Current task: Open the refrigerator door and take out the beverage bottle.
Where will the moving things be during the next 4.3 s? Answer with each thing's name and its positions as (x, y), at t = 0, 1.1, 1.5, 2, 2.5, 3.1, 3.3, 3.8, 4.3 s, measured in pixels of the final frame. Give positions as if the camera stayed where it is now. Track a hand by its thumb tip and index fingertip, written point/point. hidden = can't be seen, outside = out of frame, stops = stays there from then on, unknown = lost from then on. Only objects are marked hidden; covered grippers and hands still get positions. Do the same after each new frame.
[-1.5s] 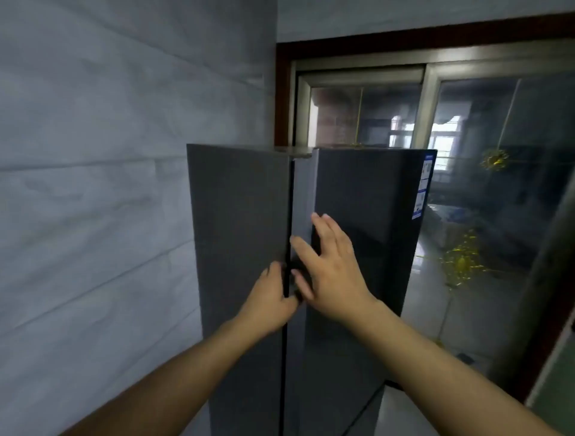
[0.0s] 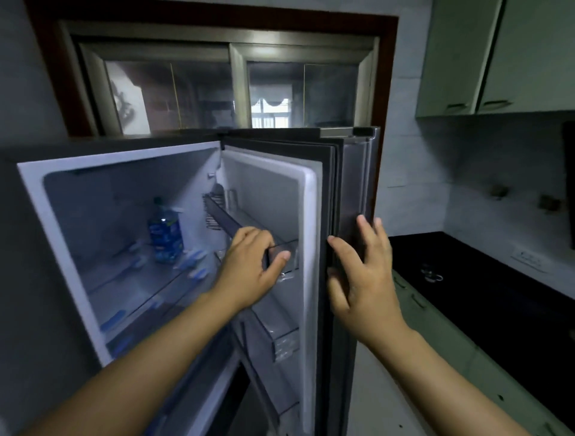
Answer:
dark grey refrigerator door: (301, 283) (305, 211) (302, 205) (305, 209) (320, 226) (349, 247) (343, 247) (261, 274) (152, 301)
blue-labelled beverage bottle: (165, 234) (166, 226) (162, 232) (185, 227) (239, 241) (230, 278) (196, 284) (93, 315) (20, 332)
light blue bottle cap: (158, 200) (159, 201) (155, 205) (177, 194) (234, 199) (216, 210) (184, 212) (85, 228) (12, 236)
left hand: (283, 250)/(265, 257) (182, 229)/(160, 228) (180, 239)/(158, 237) (204, 233)/(179, 227) (257, 255)/(234, 239) (265, 292)/(234, 273) (239, 307)/(195, 286) (114, 352)/(66, 320) (36, 371)/outside
right hand: (337, 272)/(331, 240) (272, 208)/(278, 207) (278, 207)/(286, 204) (279, 207)/(286, 203) (358, 210)/(368, 204) (338, 252)/(329, 234) (299, 273)/(285, 241) (245, 272)/(253, 235) (140, 312)/(142, 261)

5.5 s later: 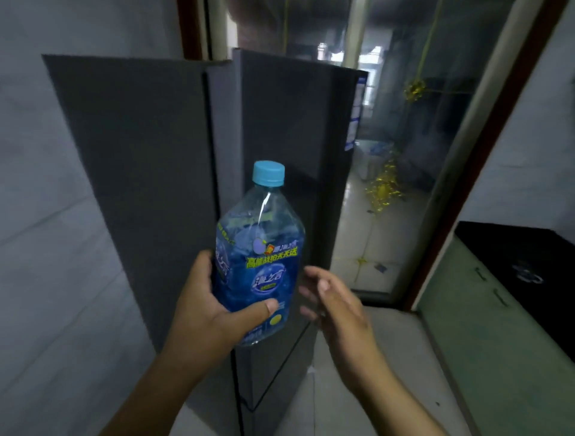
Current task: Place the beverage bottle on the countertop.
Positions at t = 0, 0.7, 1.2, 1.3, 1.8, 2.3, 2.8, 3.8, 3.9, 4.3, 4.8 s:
blue-labelled beverage bottle: (260, 261) outside outside outside hidden hidden hidden hidden hidden hidden hidden
light blue bottle cap: (269, 173) outside hidden hidden hidden hidden hidden hidden hidden hidden hidden
left hand: (274, 314)/(245, 263) outside unknown
right hand: (314, 285)/(300, 271) outside unknown

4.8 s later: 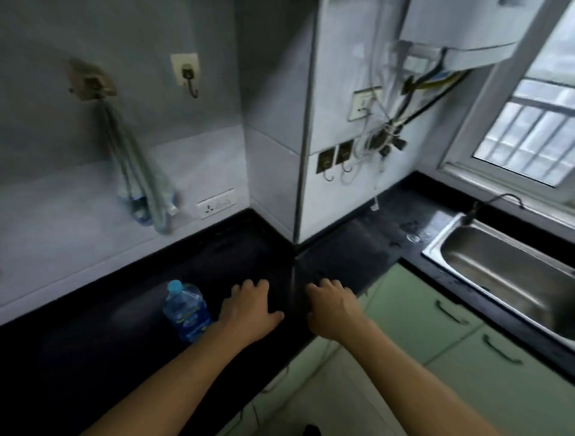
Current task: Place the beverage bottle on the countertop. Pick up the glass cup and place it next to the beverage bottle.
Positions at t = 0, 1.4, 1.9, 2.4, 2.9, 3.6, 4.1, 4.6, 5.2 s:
small glass cup with handle: (413, 234) (413, 234) (413, 234) (412, 232) (401, 223) (309, 287) (222, 345) (212, 348) (210, 344)
left hand: (286, 312)/(267, 290) (423, 240)/(412, 230) (410, 243)/(403, 233) (407, 238)/(404, 227) (404, 235)/(397, 228) (320, 296)/(309, 293) (230, 360)/(221, 349) (218, 356)/(212, 348) (200, 362)/(187, 353)
right hand: (309, 314)/(310, 292) (454, 239)/(455, 235) (428, 237)/(431, 223) (417, 232)/(417, 223) (408, 224)/(402, 212) (322, 294)/(301, 274) (233, 352)/(211, 333) (219, 354)/(203, 337) (221, 348)/(207, 327)

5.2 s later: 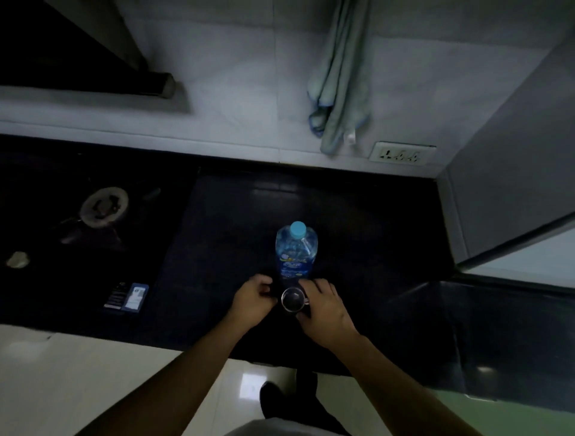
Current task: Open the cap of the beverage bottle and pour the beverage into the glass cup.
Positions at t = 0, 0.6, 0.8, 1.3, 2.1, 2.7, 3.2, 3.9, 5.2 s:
blue-labelled beverage bottle: (296, 252) (289, 251) (287, 251) (274, 247) (271, 267) (270, 253) (268, 275) (251, 311) (247, 325)
light blue bottle cap: (297, 229) (294, 230) (296, 219) (297, 173) (313, 174) (319, 175) (315, 222) hidden (385, 328)
left hand: (276, 304)/(272, 285) (297, 271)/(292, 238) (295, 267)/(283, 234) (285, 266)/(261, 218) (274, 290)/(287, 223) (278, 277)/(269, 216) (280, 299)/(271, 242) (262, 333)/(250, 291) (262, 343)/(249, 306)
right hand: (300, 314)/(301, 283) (283, 231)/(295, 221) (281, 220)/(297, 218) (268, 158)/(310, 189) (268, 180)/(317, 180) (283, 169)/(321, 181) (299, 211)/(307, 221) (381, 328)/(381, 320) (361, 341)/(370, 315)

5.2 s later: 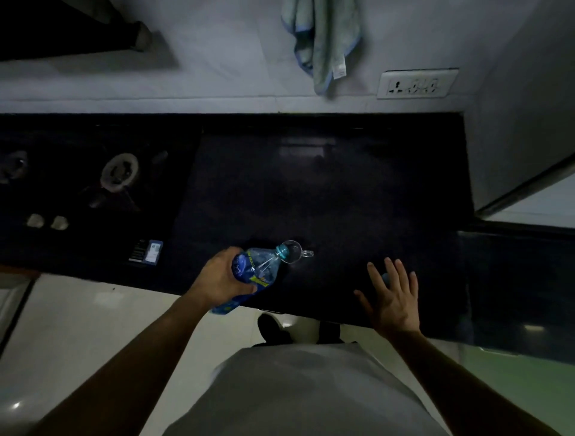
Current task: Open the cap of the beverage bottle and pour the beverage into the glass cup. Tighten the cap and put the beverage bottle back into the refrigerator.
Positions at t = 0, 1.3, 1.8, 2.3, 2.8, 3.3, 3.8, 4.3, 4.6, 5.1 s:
blue-labelled beverage bottle: (249, 276) (245, 278) (243, 281) (244, 282) (244, 281) (245, 282) (257, 264) (276, 236) (269, 231) (258, 225)
light blue bottle cap: (386, 280) (386, 280) (386, 280) (386, 280) (386, 280) (386, 280) (370, 266) (301, 202) (288, 192) (219, 131)
left hand: (256, 290)/(245, 257) (254, 290)/(242, 265) (252, 293)/(240, 266) (254, 293)/(240, 266) (254, 293)/(241, 264) (255, 294)/(240, 268) (266, 281)/(253, 246) (286, 261)/(266, 209) (280, 257)/(256, 198) (262, 249)/(233, 169)
right hand: (359, 291)/(373, 267) (361, 290)/(374, 266) (361, 290)/(374, 266) (362, 289)/(374, 266) (362, 289)/(374, 267) (363, 289)/(375, 267) (364, 266)/(364, 259) (315, 205)/(283, 190) (308, 189)/(269, 182) (229, 143)/(215, 127)

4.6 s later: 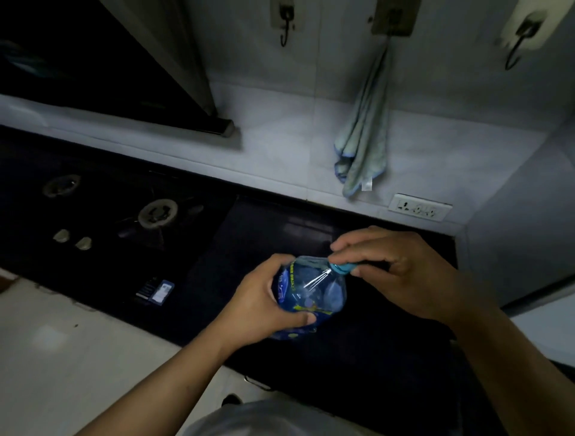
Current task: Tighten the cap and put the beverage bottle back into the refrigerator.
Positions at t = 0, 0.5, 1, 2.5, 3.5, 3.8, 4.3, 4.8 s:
blue-labelled beverage bottle: (308, 293) (313, 284) (311, 258) (274, 253) outside outside hidden hidden
light blue bottle cap: (343, 265) (348, 224) (360, 228) (278, 193) outside hidden hidden hidden
left hand: (313, 317)/(303, 264) (313, 303)/(303, 239) (317, 298)/(297, 227) (282, 268)/(254, 225) outside unknown
right hand: (354, 267)/(328, 255) (345, 230)/(333, 219) (327, 223)/(364, 228) (306, 243)/(280, 262) outside outside unknown

